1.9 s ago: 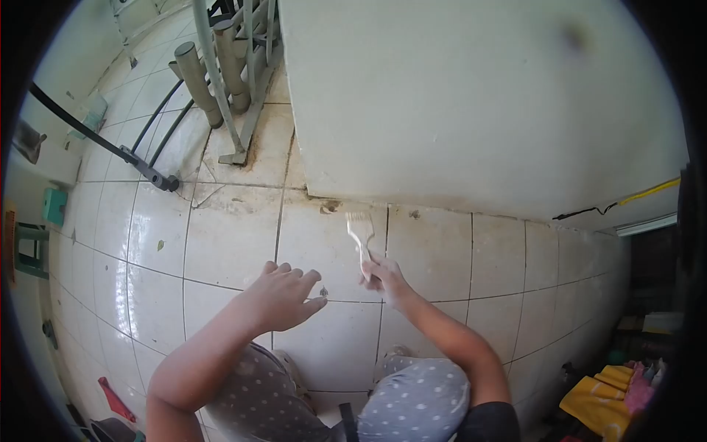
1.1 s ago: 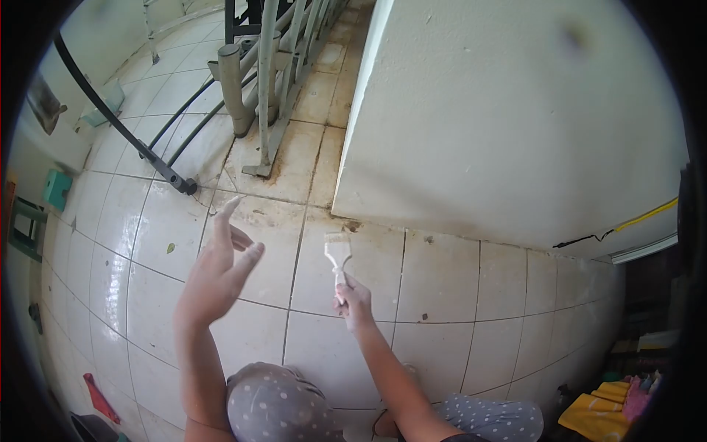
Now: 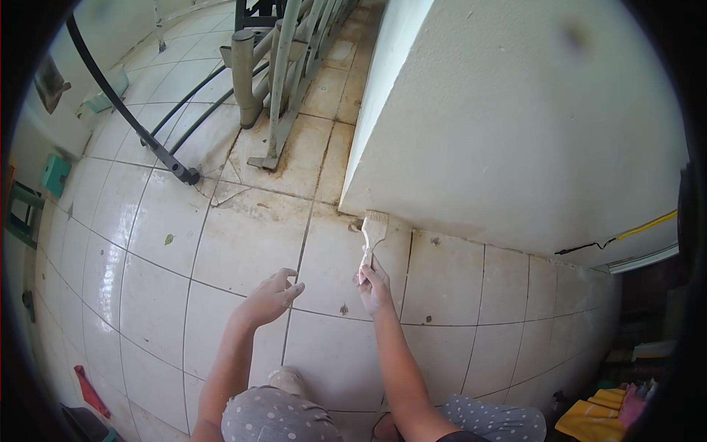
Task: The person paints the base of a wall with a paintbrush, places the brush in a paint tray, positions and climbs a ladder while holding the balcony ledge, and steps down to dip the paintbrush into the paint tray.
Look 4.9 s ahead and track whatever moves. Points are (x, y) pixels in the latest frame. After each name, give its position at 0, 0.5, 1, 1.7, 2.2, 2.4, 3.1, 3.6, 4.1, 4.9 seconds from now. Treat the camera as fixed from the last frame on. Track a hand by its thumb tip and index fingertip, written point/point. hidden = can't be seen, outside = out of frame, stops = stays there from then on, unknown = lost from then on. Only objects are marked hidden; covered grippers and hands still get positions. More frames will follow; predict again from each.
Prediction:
white paintbrush: (370, 242) (363, 251) (357, 242) (347, 237) (351, 233) (355, 240) (366, 237) (372, 240) (395, 253) (420, 255)
right hand: (363, 266)/(361, 251) (361, 274)/(356, 260) (350, 272)/(346, 255) (341, 261)/(337, 247) (348, 252)/(342, 239) (350, 270)/(348, 251) (363, 268)/(358, 248) (371, 258)/(365, 248) (393, 281)/(389, 262) (424, 278)/(415, 262)

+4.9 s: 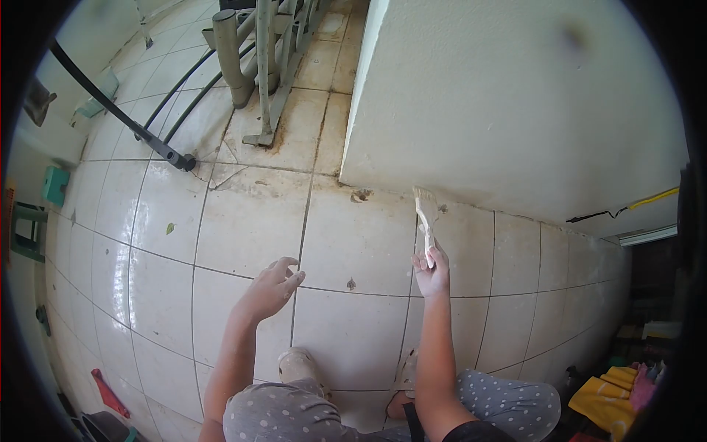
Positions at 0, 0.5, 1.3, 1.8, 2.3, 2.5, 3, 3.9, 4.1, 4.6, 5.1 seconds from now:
white paintbrush: (426, 222) (413, 215) (495, 191) (500, 259) (508, 239) (503, 233) (495, 223) (502, 227) (500, 236) (511, 226) (497, 234)
left hand: (302, 274)/(294, 264) (307, 273)/(300, 263) (327, 269)/(319, 259) (263, 272)/(260, 263) (395, 278)/(384, 255) (417, 292)/(407, 273) (420, 315)/(409, 302) (421, 318)/(409, 305) (419, 317)/(408, 304) (418, 322)/(405, 307) (414, 324)/(400, 309)
right hand: (431, 247)/(421, 230) (419, 231)/(410, 222) (517, 208)/(491, 199) (514, 275)/(497, 271) (512, 250)/(506, 247) (506, 246)/(500, 243) (497, 240)/(490, 229) (503, 246)/(497, 234) (504, 255)/(498, 243) (513, 250)/(506, 233) (500, 251)/(493, 241)

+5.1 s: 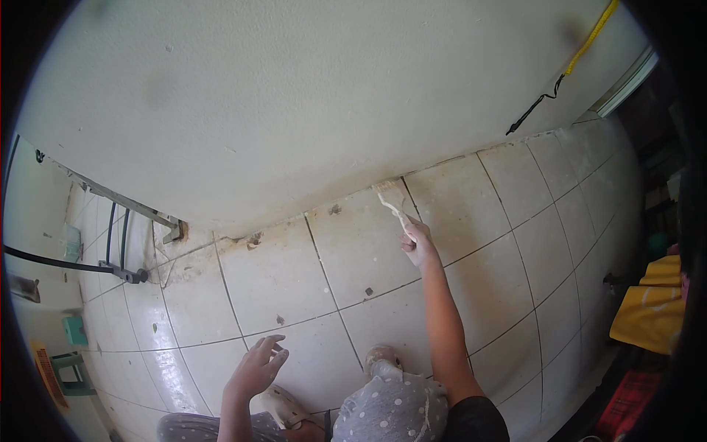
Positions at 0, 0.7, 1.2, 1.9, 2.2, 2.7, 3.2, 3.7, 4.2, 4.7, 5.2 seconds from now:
white paintbrush: (395, 208) (431, 199) (415, 192) (423, 200) (415, 195) (419, 189) (421, 204) (414, 195) (417, 206) (420, 185) (435, 198)
left hand: (285, 353)/(281, 340) (285, 351)/(280, 341) (312, 338)/(305, 326) (303, 328)/(298, 319) (302, 327)/(296, 319) (302, 327)/(298, 320) (307, 330)/(302, 321) stops
right hand: (406, 225)/(397, 216) (445, 221)/(435, 207) (425, 206)/(420, 201) (438, 215)/(432, 214) (429, 212)/(422, 205) (428, 209)/(425, 204) (435, 221)/(434, 221) (422, 209)/(419, 207) (429, 223)/(428, 225) (431, 209)/(422, 196) (446, 214)/(443, 208)

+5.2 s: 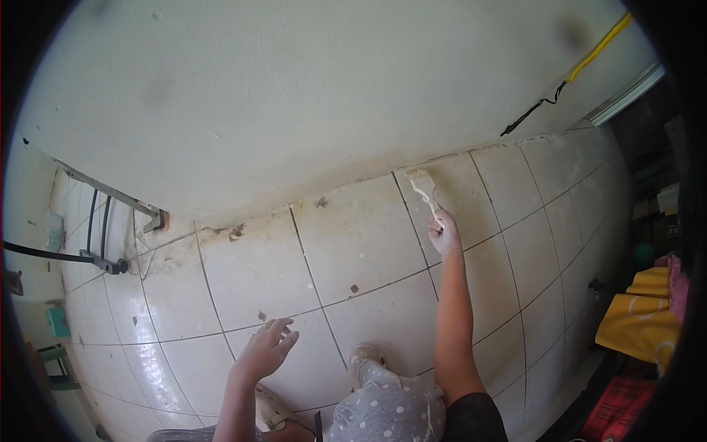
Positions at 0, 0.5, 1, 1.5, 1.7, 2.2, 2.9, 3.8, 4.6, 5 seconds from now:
white paintbrush: (426, 196) (425, 181) (430, 173) (438, 194) (422, 193) (480, 163) (442, 177) (445, 184) (446, 176) (439, 182)
left hand: (296, 333)/(289, 324) (295, 335)/(289, 327) (302, 340)/(296, 329) (299, 335)/(296, 328) (300, 337)/(297, 330) (300, 334)/(297, 326) (297, 335)/(292, 328) (306, 320)/(300, 316) (304, 324)/(298, 320) (310, 328)/(304, 323)
right hand: (437, 212)/(433, 205) (435, 193)/(435, 195) (441, 186)/(434, 179) (451, 208)/(443, 201) (432, 205)/(427, 201) (483, 198)/(475, 181) (453, 188)/(453, 191) (460, 197)/(456, 197) (463, 197)/(455, 190) (451, 198)/(444, 194)

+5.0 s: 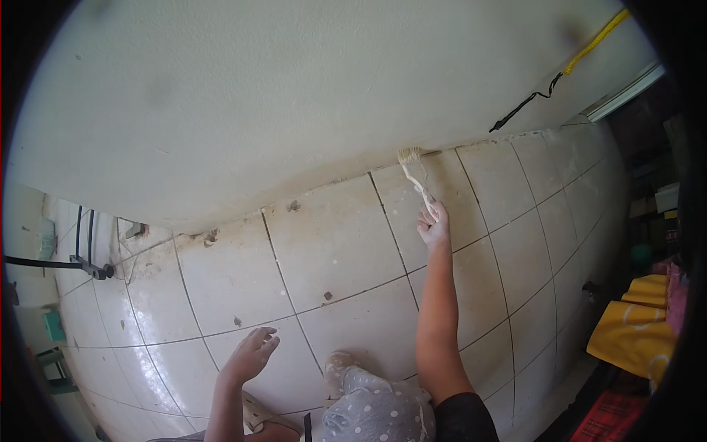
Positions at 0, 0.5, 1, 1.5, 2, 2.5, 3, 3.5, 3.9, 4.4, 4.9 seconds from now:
white paintbrush: (419, 183) (422, 187) (432, 186) (427, 170) (410, 196) (428, 169) (379, 197) (407, 189) (395, 179) (361, 228) (289, 286)
left hand: (276, 340)/(273, 332) (280, 346)/(275, 338) (287, 348)/(282, 339) (290, 347)/(285, 339) (282, 344)/(278, 335) (275, 345)/(271, 337) (274, 344)/(271, 337) (269, 344)/(267, 336) (258, 346)/(255, 337) (238, 341)/(233, 329) (168, 377)/(164, 368)
right hand: (432, 200)/(424, 196) (435, 197)/(426, 192) (446, 200)/(442, 197) (439, 187)/(432, 181) (426, 213)/(422, 211) (434, 205)/(428, 197) (389, 216)/(384, 213) (419, 219)/(408, 205) (405, 201)/(399, 191) (381, 256)/(368, 240) (319, 314)/(312, 292)

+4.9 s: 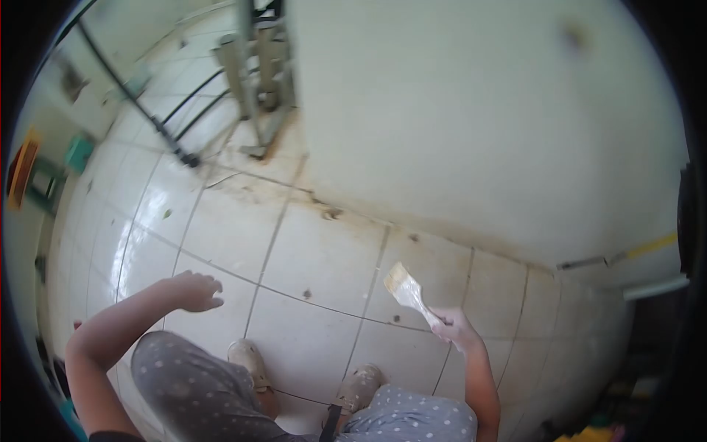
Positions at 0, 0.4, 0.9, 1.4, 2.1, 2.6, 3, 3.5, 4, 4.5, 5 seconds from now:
white paintbrush: (413, 297) (333, 294) (203, 224) hidden hidden hidden hidden (108, 27) (116, 64) (116, 80) (113, 80)
left hand: (220, 304)/(216, 292) (218, 319)/(219, 314) (140, 325)/(150, 322) unknown
right hand: (432, 329)/(422, 311) (366, 317)/(355, 299) (199, 250)/(225, 238) unknown

